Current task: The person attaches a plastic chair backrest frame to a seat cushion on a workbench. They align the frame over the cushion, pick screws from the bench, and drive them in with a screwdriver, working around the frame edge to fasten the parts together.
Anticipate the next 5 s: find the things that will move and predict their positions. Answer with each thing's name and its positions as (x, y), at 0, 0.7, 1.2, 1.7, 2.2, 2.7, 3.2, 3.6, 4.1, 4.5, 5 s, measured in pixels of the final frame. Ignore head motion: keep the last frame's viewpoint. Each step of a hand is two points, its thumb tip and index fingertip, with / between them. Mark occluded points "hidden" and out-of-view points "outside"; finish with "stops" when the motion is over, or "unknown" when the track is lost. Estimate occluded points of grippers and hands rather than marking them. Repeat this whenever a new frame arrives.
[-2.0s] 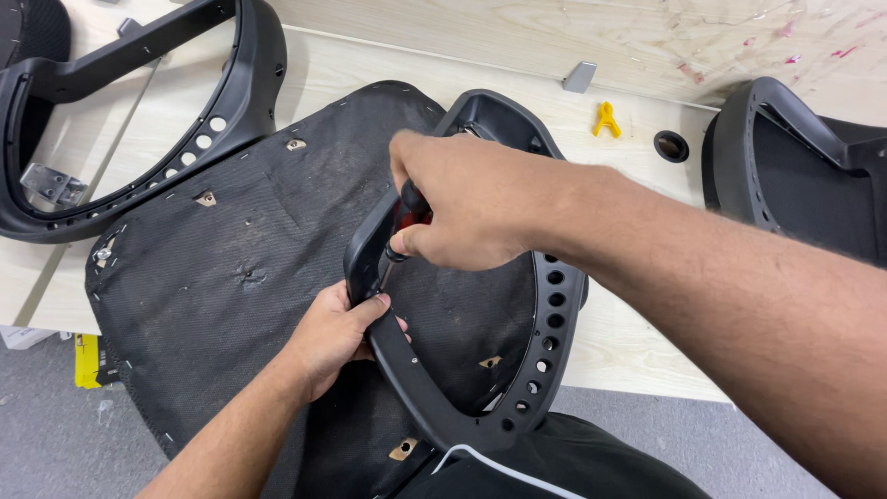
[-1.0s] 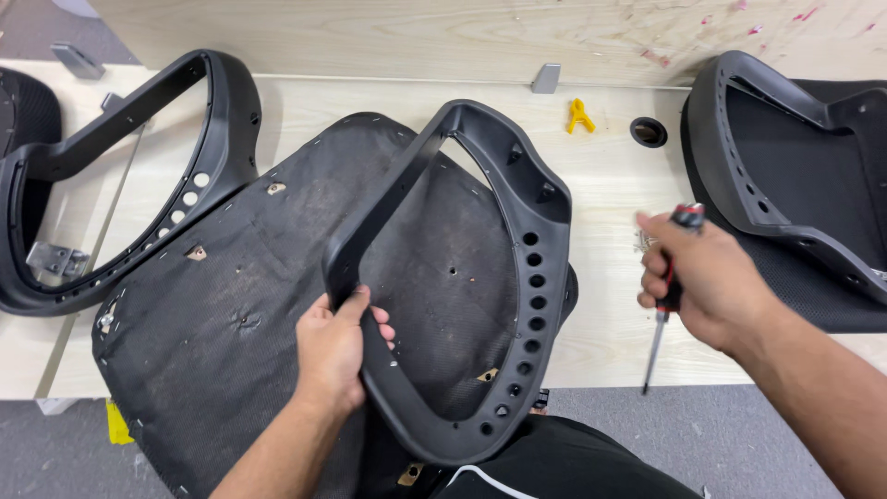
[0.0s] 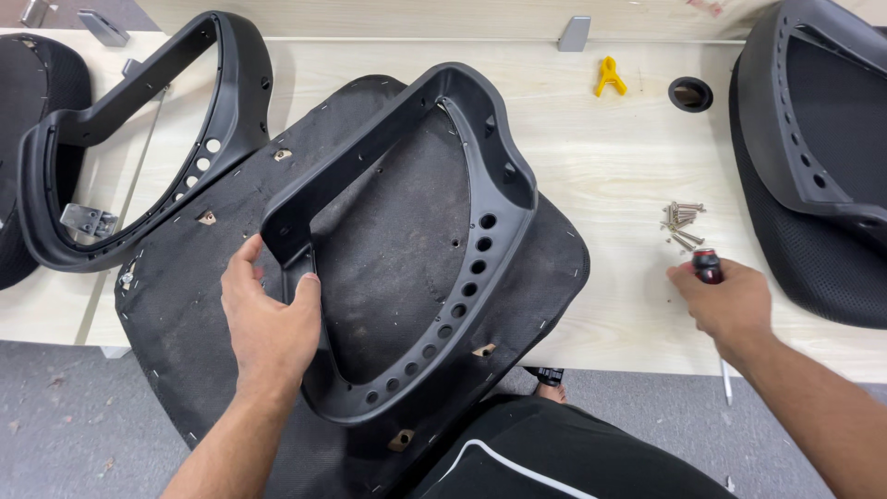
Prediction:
black plastic backrest frame: (399, 243) (393, 231) (384, 239) (396, 230) (385, 236) (394, 291) (373, 308) (380, 327) stops
red and black screwdriver: (717, 319) (696, 266) (713, 278) (729, 290) (592, 248) (566, 262) (528, 263) (596, 218) (552, 213) (543, 227) (510, 226)
left hand: (311, 276)/(256, 238) (452, 325)/(450, 311) (405, 327)/(464, 347) (423, 303)/(445, 343) (466, 281)/(432, 255) (476, 338)/(453, 315) (467, 236)/(476, 241) (487, 272)/(492, 283) (485, 284)/(489, 287) stops
right hand: (667, 271)/(677, 285) (658, 259)/(679, 271) (662, 260)/(676, 270) (681, 254)/(698, 272) (544, 202)/(548, 217) (507, 234)/(522, 229) (493, 284)/(519, 270) (585, 188)/(582, 185) (571, 188)/(573, 170) (553, 217)/(551, 196) (483, 236)/(492, 199)

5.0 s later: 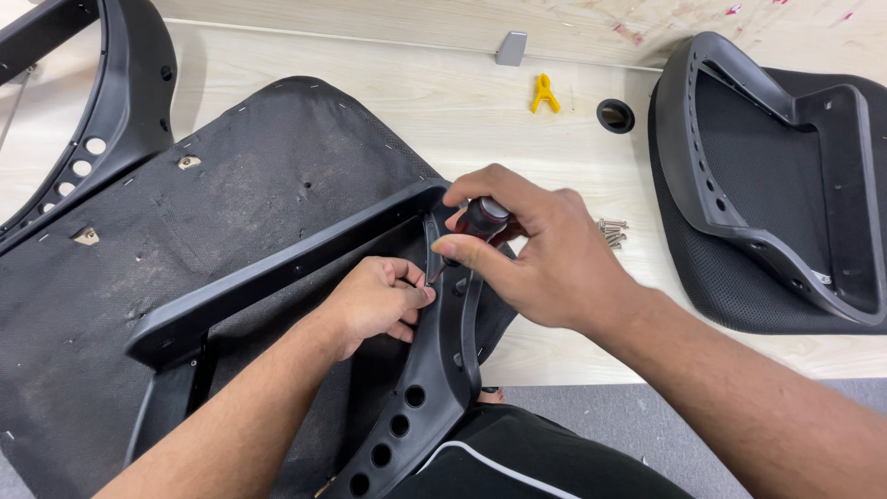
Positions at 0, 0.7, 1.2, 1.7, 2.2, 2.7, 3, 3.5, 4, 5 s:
black plastic backrest frame: (316, 347) (314, 343) (319, 331) (308, 331) (305, 336) (295, 341) (294, 343) (296, 342) (298, 340) (311, 316)
red and black screwdriver: (468, 238) (461, 227) (467, 219) (504, 184) (491, 176) (476, 165) (467, 159) (450, 150) (441, 141) (566, 187)
left hand: (433, 292)/(433, 296) (434, 291)/(429, 296) (429, 280)/(430, 264) (429, 220)/(441, 222) (421, 215)/(424, 214) (419, 221)/(423, 214) (418, 221)/(421, 212) (418, 221)/(418, 210) (420, 224)/(415, 211) (420, 265)/(432, 250)
right hand: (439, 249)/(448, 207) (443, 237)/(467, 208) (448, 231)/(473, 200) (507, 182)/(527, 152) (489, 178)/(504, 149) (481, 152)/(500, 125) (472, 151)/(490, 122) (442, 137)/(496, 133) (424, 141)/(472, 128) (606, 155)/(607, 166)

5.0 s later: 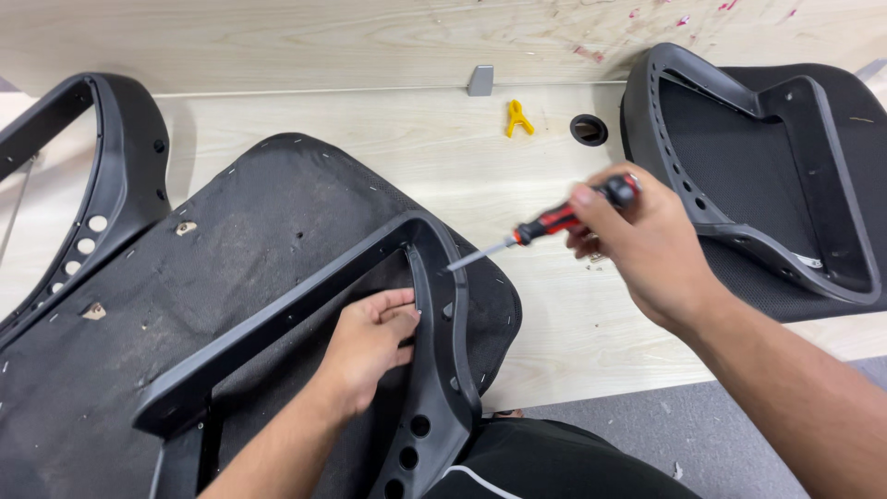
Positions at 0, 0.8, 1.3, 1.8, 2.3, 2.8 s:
black plastic backrest frame: (316, 370) (334, 355) (328, 367) (349, 364) stops
red and black screwdriver: (543, 226) (634, 331) (649, 339) (620, 280) (611, 278) (599, 276)
left hand: (417, 310)/(428, 293) (448, 332)/(422, 288) (446, 372)/(393, 345) (438, 353)/(426, 336) (437, 353)/(423, 338) (433, 352)/(418, 337)
right hand: (576, 194)/(579, 202) (595, 304)/(614, 316) (605, 312)/(616, 323) (587, 275)/(595, 274) (580, 273)/(597, 285) (578, 275)/(585, 281)

